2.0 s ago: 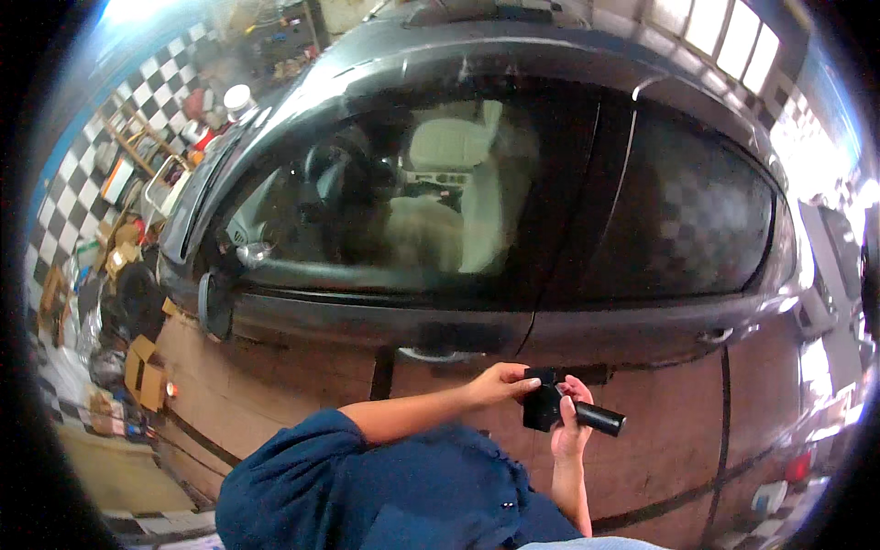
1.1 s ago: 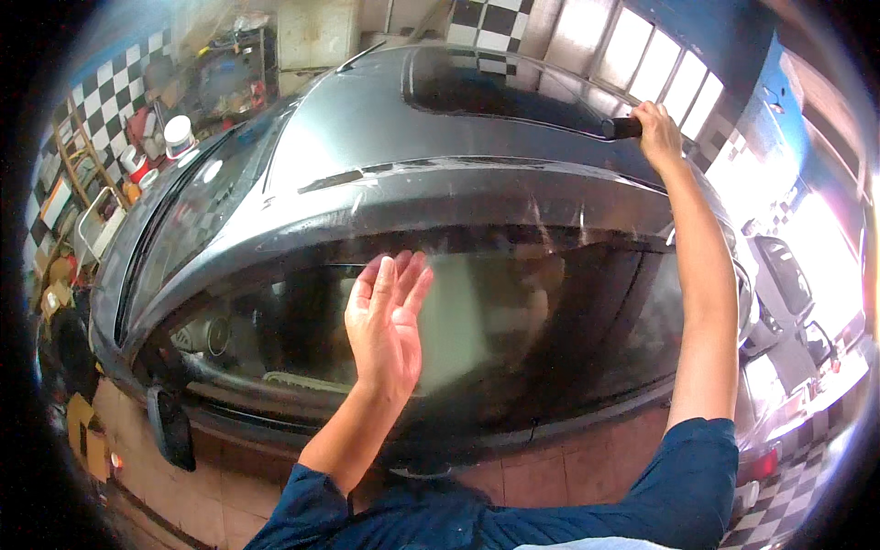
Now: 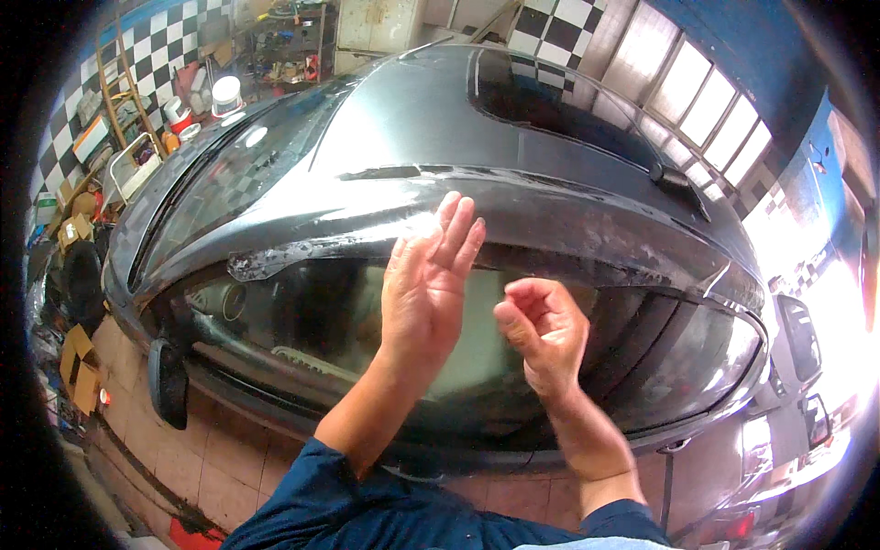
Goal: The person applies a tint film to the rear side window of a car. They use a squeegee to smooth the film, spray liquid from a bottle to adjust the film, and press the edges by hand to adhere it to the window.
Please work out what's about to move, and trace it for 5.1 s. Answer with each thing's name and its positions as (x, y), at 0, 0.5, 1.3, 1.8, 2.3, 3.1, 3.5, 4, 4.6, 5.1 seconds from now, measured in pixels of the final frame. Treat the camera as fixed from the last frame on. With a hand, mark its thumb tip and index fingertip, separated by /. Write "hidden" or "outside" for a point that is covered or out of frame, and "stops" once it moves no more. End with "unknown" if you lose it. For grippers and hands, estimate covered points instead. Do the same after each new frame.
long transparent film sheet: (516, 239) (509, 235) (510, 219) (516, 216) (516, 220) (510, 248) stops
left hand: (429, 233)/(433, 231) (436, 235)/(445, 218) (427, 179)/(459, 174) (454, 199)/(469, 169) (450, 193)/(470, 170) (450, 231)/(471, 257) (446, 247)/(463, 270) stops
right hand: (500, 310)/(517, 286) (556, 219)/(526, 207) (557, 225)/(534, 204) (554, 233)/(532, 213) (549, 235)/(526, 220) (539, 306)/(533, 305) (535, 138)/(527, 121) (522, 142)/(513, 123) (511, 136)/(502, 117) (488, 120)/(481, 102)

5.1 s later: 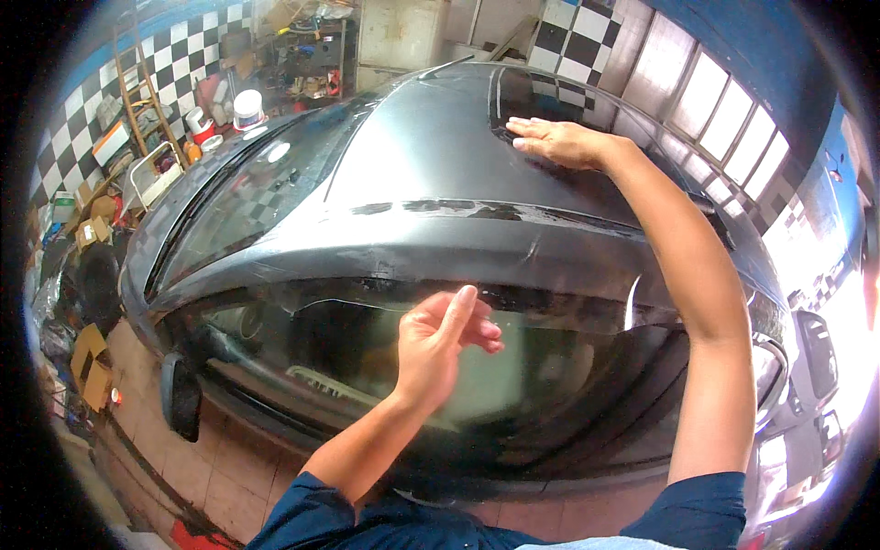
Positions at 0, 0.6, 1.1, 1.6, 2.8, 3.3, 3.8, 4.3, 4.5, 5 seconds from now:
black handled squeegee: (704, 206) (704, 206) (704, 206) (706, 211) (536, 132) (545, 129) (549, 126) (549, 118) (583, 140) (568, 142)
right hand: (513, 147)/(506, 127) (555, 142)/(552, 123) (555, 175)/(556, 151) (723, 232)/(707, 193) (536, 147)/(538, 127) (543, 143)/(545, 127) (550, 139)/(553, 128) (553, 131)/(551, 118) (582, 156)/(584, 143) (574, 156)/(575, 144)

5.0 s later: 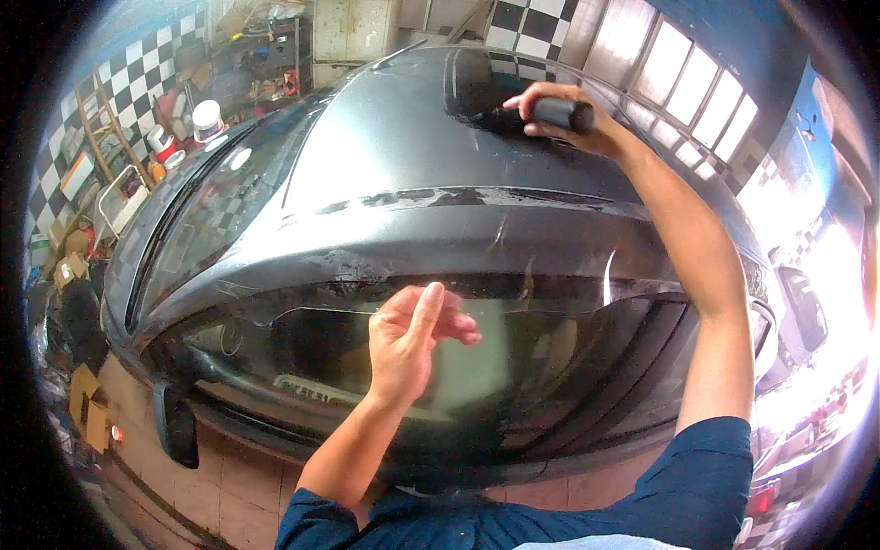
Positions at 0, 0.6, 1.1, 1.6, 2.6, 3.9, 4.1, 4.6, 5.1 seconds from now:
black handled squeegee: (523, 115) (680, 153) (687, 172) stops
long transparent film sheet: (505, 275) (490, 266) (477, 260) (476, 252) (580, 209) stops
left hand: (432, 288)/(455, 302) (423, 282)/(447, 299) (414, 283)/(436, 295) (417, 278)/(439, 293) (521, 423)/(530, 412) (468, 537)/(459, 536) (421, 528)/(411, 532) (385, 521)/(380, 525) (397, 520)/(392, 522)
right hand: (530, 129)/(531, 118) (680, 164)/(681, 143) (704, 175)/(689, 159) (690, 345)/(689, 331) (502, 485)/(496, 473) outside outside outside outside

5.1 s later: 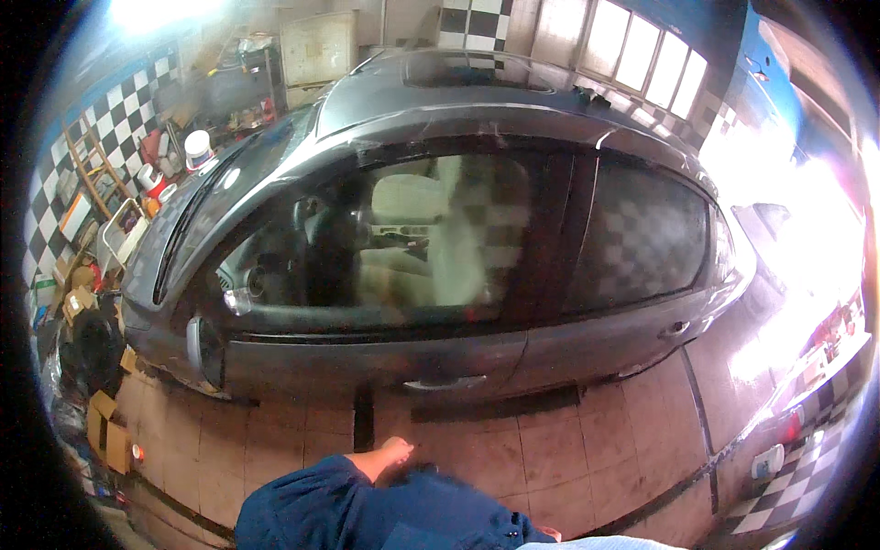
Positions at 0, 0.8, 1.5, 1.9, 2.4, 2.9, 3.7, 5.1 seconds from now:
left hand: (413, 449)/(409, 453) (424, 445)/(418, 449) (419, 450)/(414, 451) (447, 444)/(442, 445) (542, 467)/(536, 468) (530, 483)/(524, 481) (509, 478)/(505, 477) (533, 519)/(528, 518)
right hand: (540, 528)/(539, 528) (518, 547)/(519, 542) outside outside outside outside outside outside

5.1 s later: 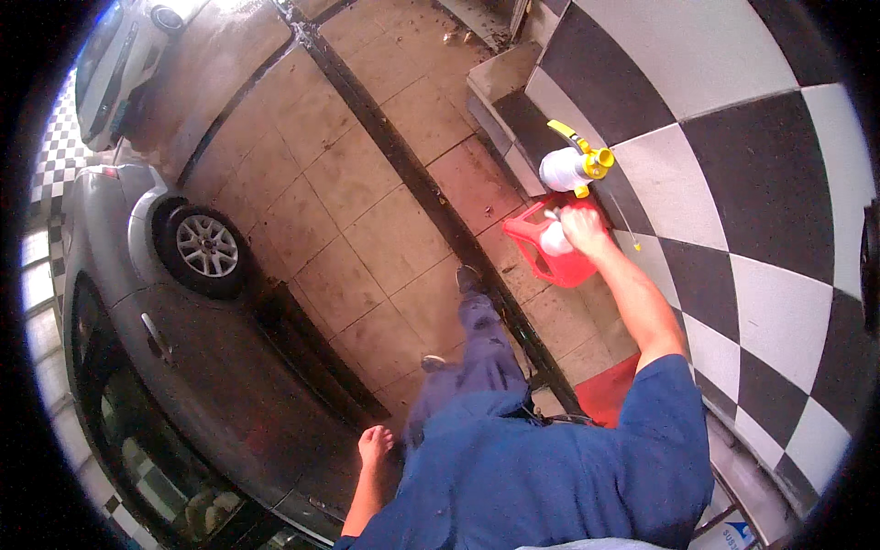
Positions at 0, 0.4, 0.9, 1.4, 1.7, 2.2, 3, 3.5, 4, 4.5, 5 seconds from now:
small white trigger spray bottle: (555, 236) (511, 119) (529, 101) (523, 111) stops
red plastic stool: (553, 247) (553, 247) (553, 247) (553, 247) (557, 239) (562, 237) (420, 325) (365, 362) stops
left hand: (379, 427)/(381, 426) (377, 434)/(379, 434) (388, 446)/(391, 446) (383, 435)/(385, 435) (384, 442)/(386, 443) (393, 453)/(396, 454) (441, 485)/(445, 484) (461, 495)/(465, 492) (427, 482)/(430, 480) (397, 463)/(401, 465) (406, 495)/(410, 494)
right hand: (566, 219)/(570, 221) (531, 108)/(535, 107) (541, 81)/(554, 75) (560, 267)/(562, 263) (565, 256)/(565, 250) (576, 242)/(578, 241) (407, 348)/(418, 334) (367, 394)/(367, 382) (526, 282)/(536, 276) (575, 135)/(551, 144) (570, 141)/(560, 143)

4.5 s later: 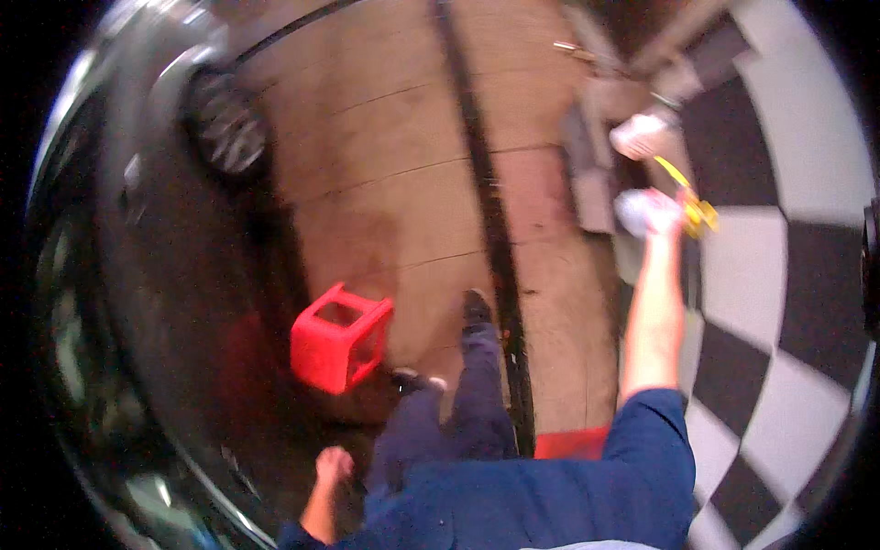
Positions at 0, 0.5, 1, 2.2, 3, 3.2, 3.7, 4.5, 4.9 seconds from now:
white and yellow pump sprayer: (655, 212) (646, 221) (439, 266) (80, 331) (74, 346) (77, 356) (82, 359) (83, 377) (81, 395)
left hand: (340, 452)/(343, 456) (337, 492)/(341, 492) (331, 499)/(337, 498) (139, 523)/(146, 515) (139, 522)/(140, 518) (137, 519)/(137, 516) stops
right hand: (682, 189)/(653, 188) (670, 194)/(656, 192) (439, 236)/(437, 243) (57, 318)/(57, 311) (55, 338)/(56, 328) (57, 346)/(57, 340) (63, 353)/(62, 344) (64, 372)/(63, 366) (62, 391)/(62, 383)

